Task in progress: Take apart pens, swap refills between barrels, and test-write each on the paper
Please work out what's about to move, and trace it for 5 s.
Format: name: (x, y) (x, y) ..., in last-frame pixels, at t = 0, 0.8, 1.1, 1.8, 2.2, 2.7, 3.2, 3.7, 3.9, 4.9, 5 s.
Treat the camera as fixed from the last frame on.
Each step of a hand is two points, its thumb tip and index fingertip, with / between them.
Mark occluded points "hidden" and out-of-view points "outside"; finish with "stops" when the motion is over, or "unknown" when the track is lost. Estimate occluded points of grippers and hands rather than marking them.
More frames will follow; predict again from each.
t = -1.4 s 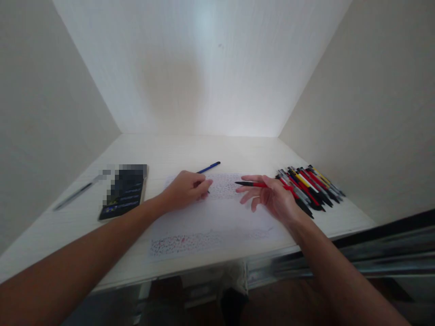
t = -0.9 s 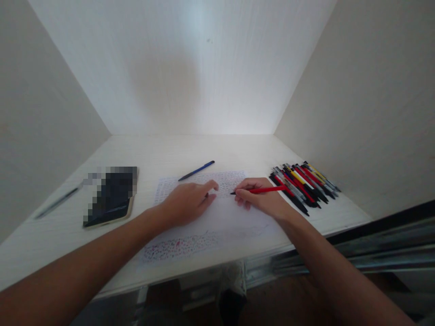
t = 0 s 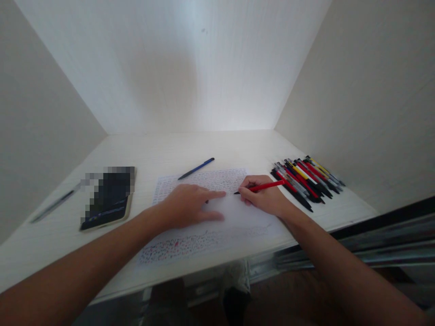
red pen: (262, 187) (262, 187) (262, 187) (262, 187) (262, 187) (270, 185) (265, 236) (265, 238) (272, 224) (221, 199) (221, 201)
black cap of the red pen: (207, 202) (206, 202) (206, 202) (206, 202) (206, 202) (207, 202) (208, 201) (208, 202) (208, 199) (224, 184) (226, 182)
left hand: (222, 217)/(224, 194) (221, 217)/(223, 193) (222, 217)/(224, 193) (221, 217)/(223, 193) (221, 217)/(223, 194) (218, 206)/(224, 193) (221, 222)/(224, 193) (221, 220)/(223, 193) (215, 205)/(220, 195) (219, 186)/(215, 191) (220, 189)/(217, 189)
right hand: (242, 191)/(242, 197) (243, 191)/(242, 197) (242, 191)/(242, 198) (243, 191)/(243, 198) (244, 190)/(244, 197) (246, 185)/(246, 187) (236, 241)/(237, 250) (234, 243)/(237, 253) (241, 226)/(245, 242) (228, 210)/(220, 222) (227, 209)/(218, 226)

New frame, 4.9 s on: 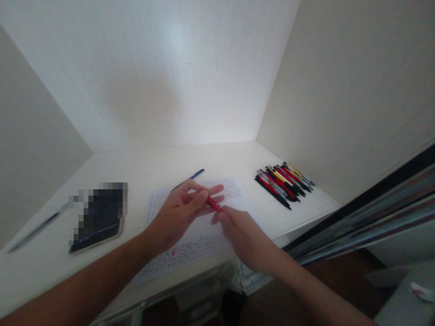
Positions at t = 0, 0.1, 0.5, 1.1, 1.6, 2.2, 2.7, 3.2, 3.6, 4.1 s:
red pen: (213, 204) (214, 206) (231, 201) (289, 176) hidden hidden hidden hidden hidden hidden
blue pen: (191, 177) (191, 177) (191, 177) (189, 179) (206, 175) (217, 186) (200, 173) (208, 180) (208, 189) (216, 187)
black cap of the red pen: (215, 191) (217, 190) (224, 181) hidden hidden hidden hidden hidden hidden hidden
dark cap of the blue pen: (200, 172) (200, 172) (200, 172) (199, 173) (223, 167) (236, 180) (235, 183) (225, 187) hidden hidden
left hand: (211, 192)/(208, 197) (211, 195)/(209, 196) (198, 187)/(201, 167) (181, 186)/(179, 188) (191, 181)/(192, 182) (203, 191)/(205, 190) (193, 183)/(193, 183) (197, 188)/(197, 190) (199, 192)/(198, 190) (88, 184)/(103, 180)
right hand: (220, 213)/(214, 226) (219, 212)/(212, 229) (232, 202)/(222, 213) (285, 176)/(285, 175) (255, 175)/(255, 179) (240, 174)/(239, 181) (230, 184)/(228, 183) (223, 178)/(223, 176) (215, 183)/(217, 190) (219, 187)/(220, 190)

